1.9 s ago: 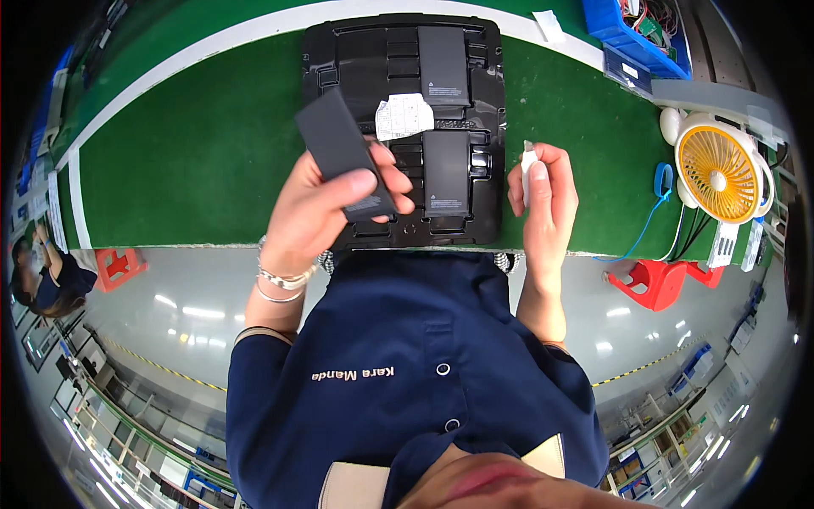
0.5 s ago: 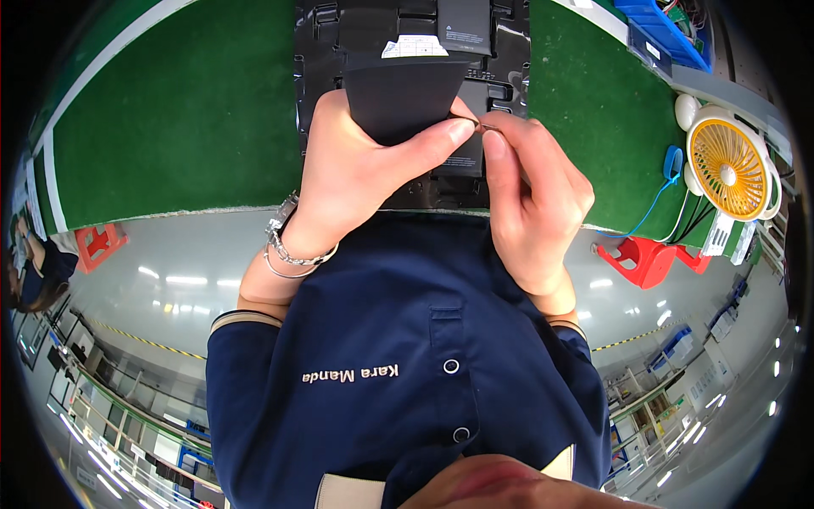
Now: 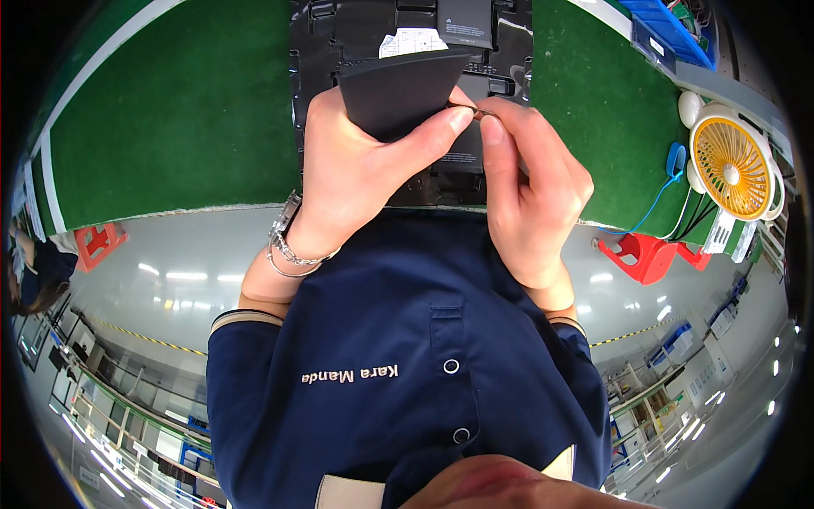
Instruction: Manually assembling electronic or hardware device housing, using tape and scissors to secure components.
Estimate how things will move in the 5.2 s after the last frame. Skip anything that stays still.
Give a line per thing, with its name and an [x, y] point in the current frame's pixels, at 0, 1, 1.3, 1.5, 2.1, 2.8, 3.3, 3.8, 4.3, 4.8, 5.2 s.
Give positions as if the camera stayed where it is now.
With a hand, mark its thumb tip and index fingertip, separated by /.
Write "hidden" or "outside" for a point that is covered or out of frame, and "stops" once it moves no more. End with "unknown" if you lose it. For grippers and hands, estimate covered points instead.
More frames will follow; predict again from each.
flat black battery: [401, 97] [397, 100] [402, 99] [401, 96] [398, 96] [402, 98] [421, 106] [410, 84] [415, 98] [420, 96] [390, 38]
left hand: [460, 117]/[457, 105] [458, 120]/[459, 113] [466, 119]/[467, 108] [462, 118]/[464, 108] [458, 116]/[460, 106] [460, 115]/[463, 106] [465, 138]/[467, 128] [462, 107]/[461, 101] [467, 108]/[464, 101] [463, 116]/[465, 108] [421, 50]/[439, 50]
right hand: [485, 121]/[483, 113] [481, 126]/[481, 117] [487, 124]/[487, 116] [485, 122]/[486, 114] [484, 121]/[485, 113] [484, 120]/[486, 113] [480, 138]/[507, 157] [486, 117]/[498, 117] [482, 110]/[494, 112] [478, 135]/[508, 157] [557, 78]/[576, 97]

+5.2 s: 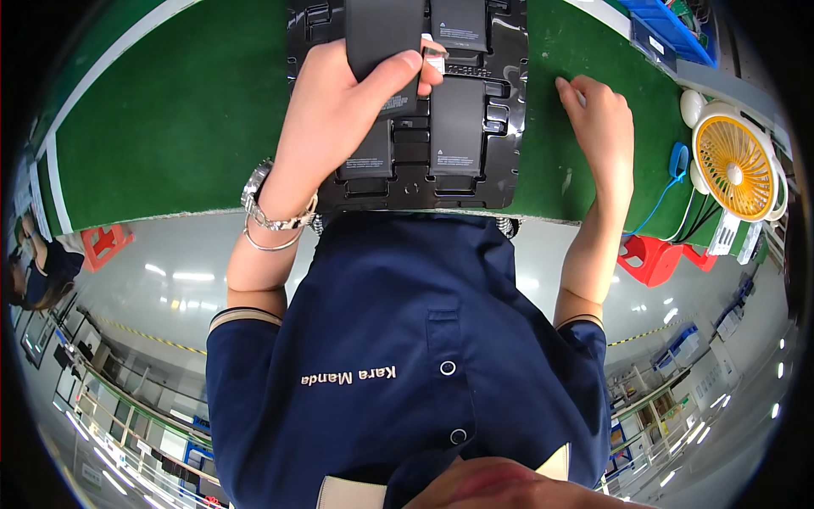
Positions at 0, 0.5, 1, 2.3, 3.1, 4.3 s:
flat black battery: [383, 45] outside [366, 10] stops
flat black battery: [459, 20] [459, 20] [456, 1] [413, 66] [406, 78] [425, 81]
left hand: [414, 55]/[432, 54] outside [405, 39]/[413, 53] [472, 109]/[476, 103] [468, 109]/[472, 96] [476, 123]/[477, 118]
right hand: [555, 79]/[575, 98] [473, 49]/outside [471, 40]/[469, 11] [500, 117]/[497, 114] unknown

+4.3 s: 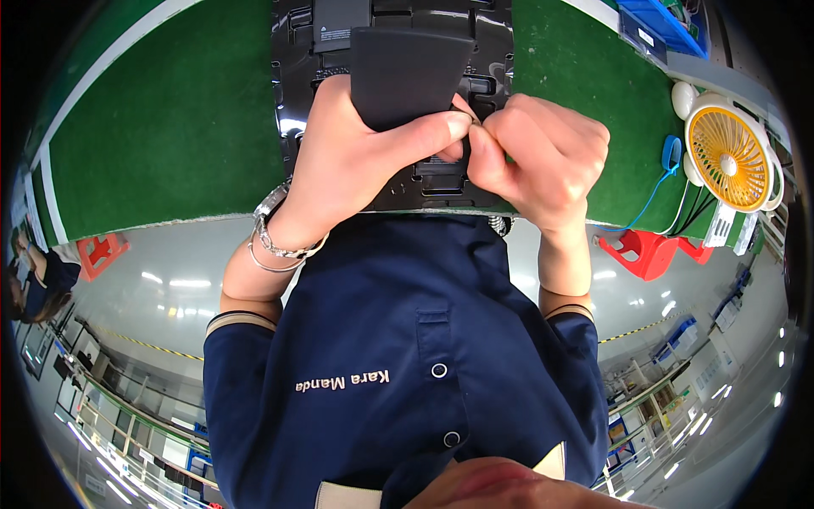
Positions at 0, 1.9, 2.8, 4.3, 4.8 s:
flat black battery: [406, 81] [441, 20] stops
flat black battery: [443, 165] [440, 123] [406, 100] [409, 108] [425, 105]
left hand: [459, 122]/[461, 117] [374, 78]/[375, 76] [466, 141]/[472, 136] [460, 140]/[460, 128] [469, 144]/[469, 142]
right hand: [466, 121]/[504, 145] [463, 164]/[470, 148] [500, 136]/[500, 137] [484, 141]/[484, 130] [476, 185]/[508, 198]

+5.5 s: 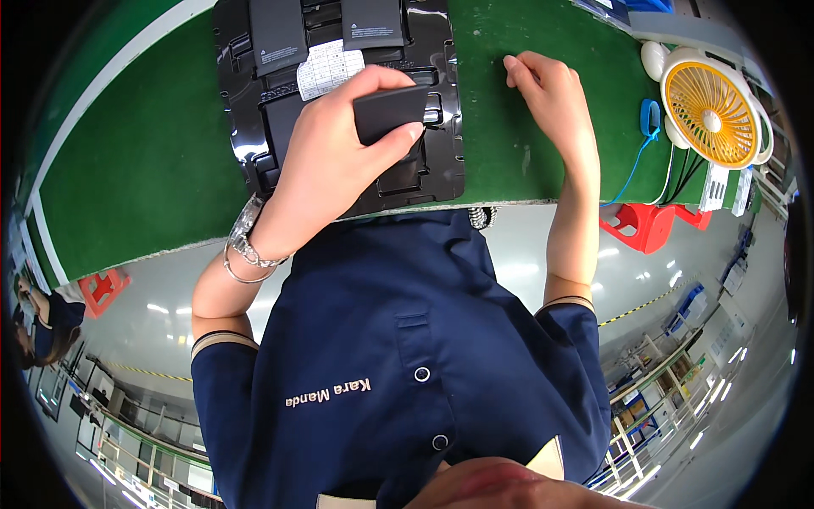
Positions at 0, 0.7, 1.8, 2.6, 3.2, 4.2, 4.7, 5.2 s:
flat black battery: [389, 120] [371, 105] stops
flat black battery: [282, 127] [299, 143] [311, 195] [291, 150] [294, 137] [295, 137] [296, 137] [302, 136]
white plastic pry tool: hidden [544, 105] [365, 137] hidden hidden hidden hidden hidden
left hand: [411, 126]/[408, 95] [306, 197]/[298, 160] [325, 244]/[318, 168] [361, 164]/[374, 149] [363, 150]/[366, 142] [359, 150]/[358, 145] stops
right hand: [508, 59]/[514, 74] [521, 79]/[532, 97] [376, 142]/[372, 109] [408, 135]/[406, 132] [394, 137]/[393, 140] [388, 142]/[384, 137] [387, 145]/[381, 136] [385, 149]/[385, 142]

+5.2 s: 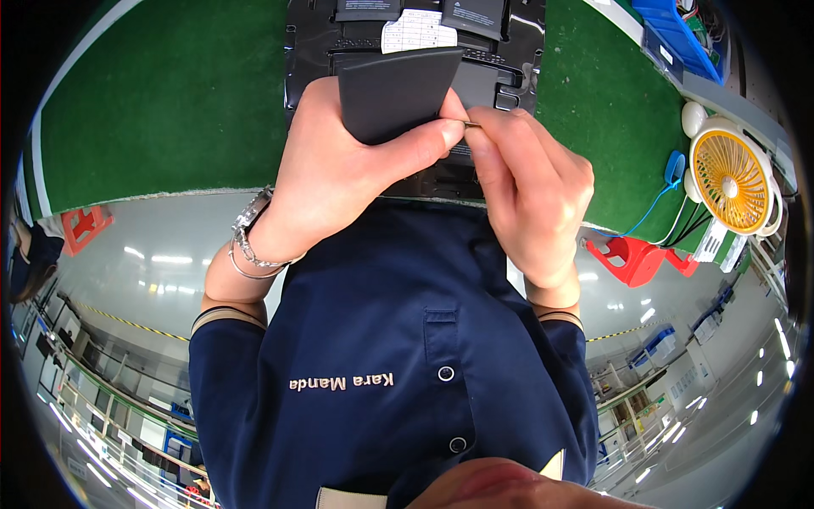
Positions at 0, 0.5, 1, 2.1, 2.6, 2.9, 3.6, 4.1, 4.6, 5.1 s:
flat black battery: [398, 95] [397, 69] [427, 88] [410, 71] [418, 70] [419, 83] [417, 71] [410, 71] [408, 74] [366, 69]
small white cloth: hidden hidden hidden outside [511, 88] [542, 217] [567, 212] [589, 123] [526, 98] [587, 125]
left hand: [446, 133]/[446, 124] [458, 102]/[458, 104] [471, 111]/[478, 106] [463, 91]/[467, 90] [473, 95]/[474, 89] [479, 97]/[484, 100] [489, 97]/[491, 97] [474, 98]/[480, 96] [470, 100]/[472, 102] [432, 84]/[437, 85]
right hand: [467, 136]/[475, 130] [466, 177]/[492, 190] [580, 92]/[581, 108] outside [493, 91]/[525, 87] [543, 162]/[561, 195] [541, 155]/[582, 183] [545, 115]/[575, 117] [526, 77]/[564, 87] [544, 97]/[587, 94]

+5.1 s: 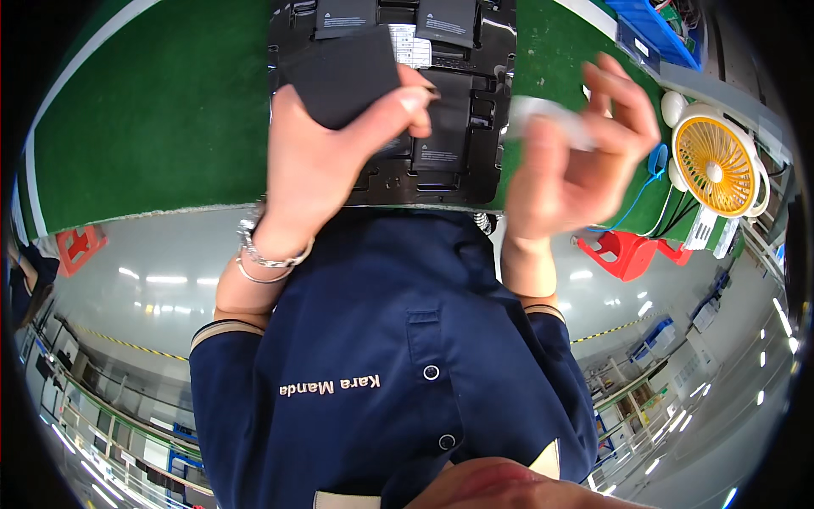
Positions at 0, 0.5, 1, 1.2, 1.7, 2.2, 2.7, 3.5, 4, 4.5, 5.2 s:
flat black battery: [446, 18] [446, 18] [446, 18] [446, 18] [446, 18] [446, 18] [446, 18] [407, 94] [396, 96] [391, 95] [390, 103]
flat black battery: [443, 122] [448, 112] [386, 131] [384, 118] [382, 109] [391, 112] [394, 108] hidden hidden hidden hidden
flat black battery: [346, 84] [340, 123] [318, 90] hidden hidden hidden hidden hidden hidden hidden hidden
small white cloth: [547, 122] [418, 114] [567, 182] [535, 125] [483, 123] [494, 122] [571, 49] [464, 152] [529, 103] [484, 101] [499, 197]
left hand: [409, 95]/[414, 96] [348, 92]/[322, 45] [434, 121]/[461, 120] [447, 130]/[459, 111] [449, 136]/[452, 122] [455, 137]/[453, 129] [453, 125]/[461, 121] [382, 32]/[450, 54] [462, 111]/[471, 87] [458, 113]/[458, 101] [456, 118]/[461, 115]
right hand: [516, 100]/[558, 94] [451, 153]/[438, 101] [492, 184]/[527, 175] [512, 134]/[540, 114] [463, 119]/[498, 121] [477, 126]/[509, 130] [545, 77]/[593, 53] [452, 117]/[442, 77] [504, 107]/[535, 91] [484, 95]/[519, 113] [497, 163]/[537, 176]

